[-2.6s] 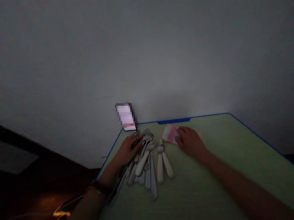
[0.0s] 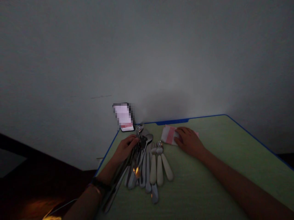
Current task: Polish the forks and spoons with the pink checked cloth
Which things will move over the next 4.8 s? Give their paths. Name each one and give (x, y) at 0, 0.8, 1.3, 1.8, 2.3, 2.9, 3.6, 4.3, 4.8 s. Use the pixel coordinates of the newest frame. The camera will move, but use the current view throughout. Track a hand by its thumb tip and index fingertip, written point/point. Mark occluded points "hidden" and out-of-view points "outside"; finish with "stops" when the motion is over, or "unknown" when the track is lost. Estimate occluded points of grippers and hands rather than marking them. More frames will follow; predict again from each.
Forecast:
small white-handled fork: (160, 166) (160, 166) (160, 166) (160, 166) (160, 166) (158, 169) (156, 174) (150, 165) (153, 164)
small white-handled fork: (153, 164) (153, 164) (153, 164) (153, 164) (153, 167) (150, 169) (148, 174) (143, 170) (144, 167)
left hand: (139, 139)/(140, 144) (141, 141)/(136, 149) (146, 148)/(149, 137) (156, 153)/(160, 141) (156, 154)/(162, 142) (158, 160)/(162, 158) (159, 159)/(157, 160) (147, 156)/(153, 151) (154, 148)/(158, 142)

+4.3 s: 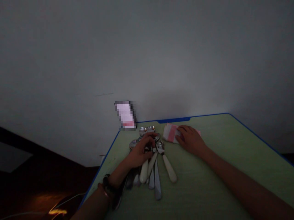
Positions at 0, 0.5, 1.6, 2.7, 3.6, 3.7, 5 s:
small white-handled fork: (167, 164) (167, 164) (167, 164) (167, 164) (167, 164) (167, 164) (175, 160)
small white-handled fork: (152, 163) (155, 162) (161, 161) (161, 161) (161, 161) (161, 161) (160, 148)
small white-handled fork: (145, 167) (146, 165) (144, 161) (132, 171) (132, 172) (132, 172) (134, 161)
left hand: (149, 154)/(155, 148) (155, 146)/(159, 140) (152, 147)/(152, 134) (146, 162)/(145, 137) (153, 149)/(152, 135) (153, 150)/(151, 135) (168, 169)/(167, 149)

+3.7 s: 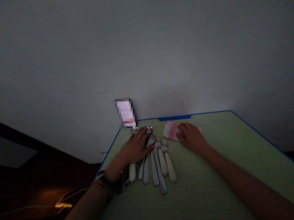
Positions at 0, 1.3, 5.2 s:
pink checked cloth: (176, 131) (180, 127) (201, 134)
small white-handled fork: (169, 163) (168, 154) (185, 141)
small white-handled fork: (162, 158) (161, 145) (160, 141)
small white-handled fork: (133, 169) (135, 158) (135, 158)
pile of steel spoons and cutlery: (140, 163) (140, 157) (141, 159)
left hand: (153, 147)/(152, 133) (169, 166)/(168, 146) (189, 147)/(188, 155)
right hand: (179, 134)/(178, 127) (182, 130)/(182, 125) (194, 126)/(186, 123)

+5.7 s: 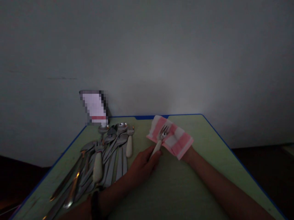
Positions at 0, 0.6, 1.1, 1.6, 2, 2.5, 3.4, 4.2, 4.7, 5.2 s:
pink checked cloth: (169, 137) (163, 137) (163, 140) (163, 136) (162, 134) (163, 137) (162, 138) (168, 128) (163, 136) (165, 135)
small white-handled fork: (158, 145) (158, 153) (159, 154) (160, 150) (158, 144) (158, 148) (164, 152) (161, 143) (162, 151) (165, 153)
left hand: (160, 152)/(161, 159) (163, 156)/(165, 158) (163, 157)/(167, 154) (161, 154)/(164, 159) (160, 153)/(162, 149) (162, 155)/(164, 144) (165, 164)/(163, 169) (159, 153)/(160, 161) (164, 158)/(161, 169) (166, 162)/(161, 174)

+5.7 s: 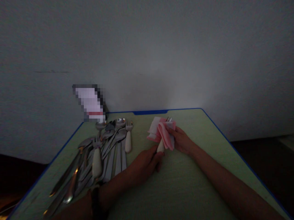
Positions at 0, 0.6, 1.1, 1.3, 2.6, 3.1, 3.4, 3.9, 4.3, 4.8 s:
small white-handled fork: (161, 145) (164, 148) (165, 149) (165, 149) (165, 151) (165, 151) (165, 151) (166, 151) (160, 140) (164, 144)
left hand: (162, 153)/(161, 162) (165, 159)/(161, 169) (167, 161)/(163, 168) (167, 162)/(163, 168) (167, 164)/(164, 168) (167, 164)/(165, 166) (167, 165)/(164, 168) (167, 165)/(165, 167) (162, 151)/(161, 162) (164, 156)/(159, 170)

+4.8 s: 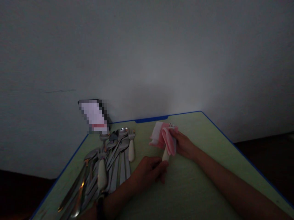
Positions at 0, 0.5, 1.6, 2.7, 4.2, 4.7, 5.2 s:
pink checked cloth: (164, 137) (163, 140) (171, 138) (162, 138) (166, 135) stops
small white-handled fork: (167, 150) (166, 135) (160, 141) (164, 148) (164, 148) (164, 148) (163, 142)
left hand: (168, 163)/(163, 178) (165, 158)/(165, 169) (151, 145)/(153, 143) (164, 160)/(167, 161) (166, 159)/(165, 161) (164, 156)/(165, 160) (162, 154)/(162, 164)
right hand: (170, 130)/(166, 132) (169, 136)/(165, 135) (171, 134)/(172, 138) (167, 135)/(166, 134) (170, 131)/(168, 132) (171, 128)/(168, 130) (168, 132)/(166, 132)

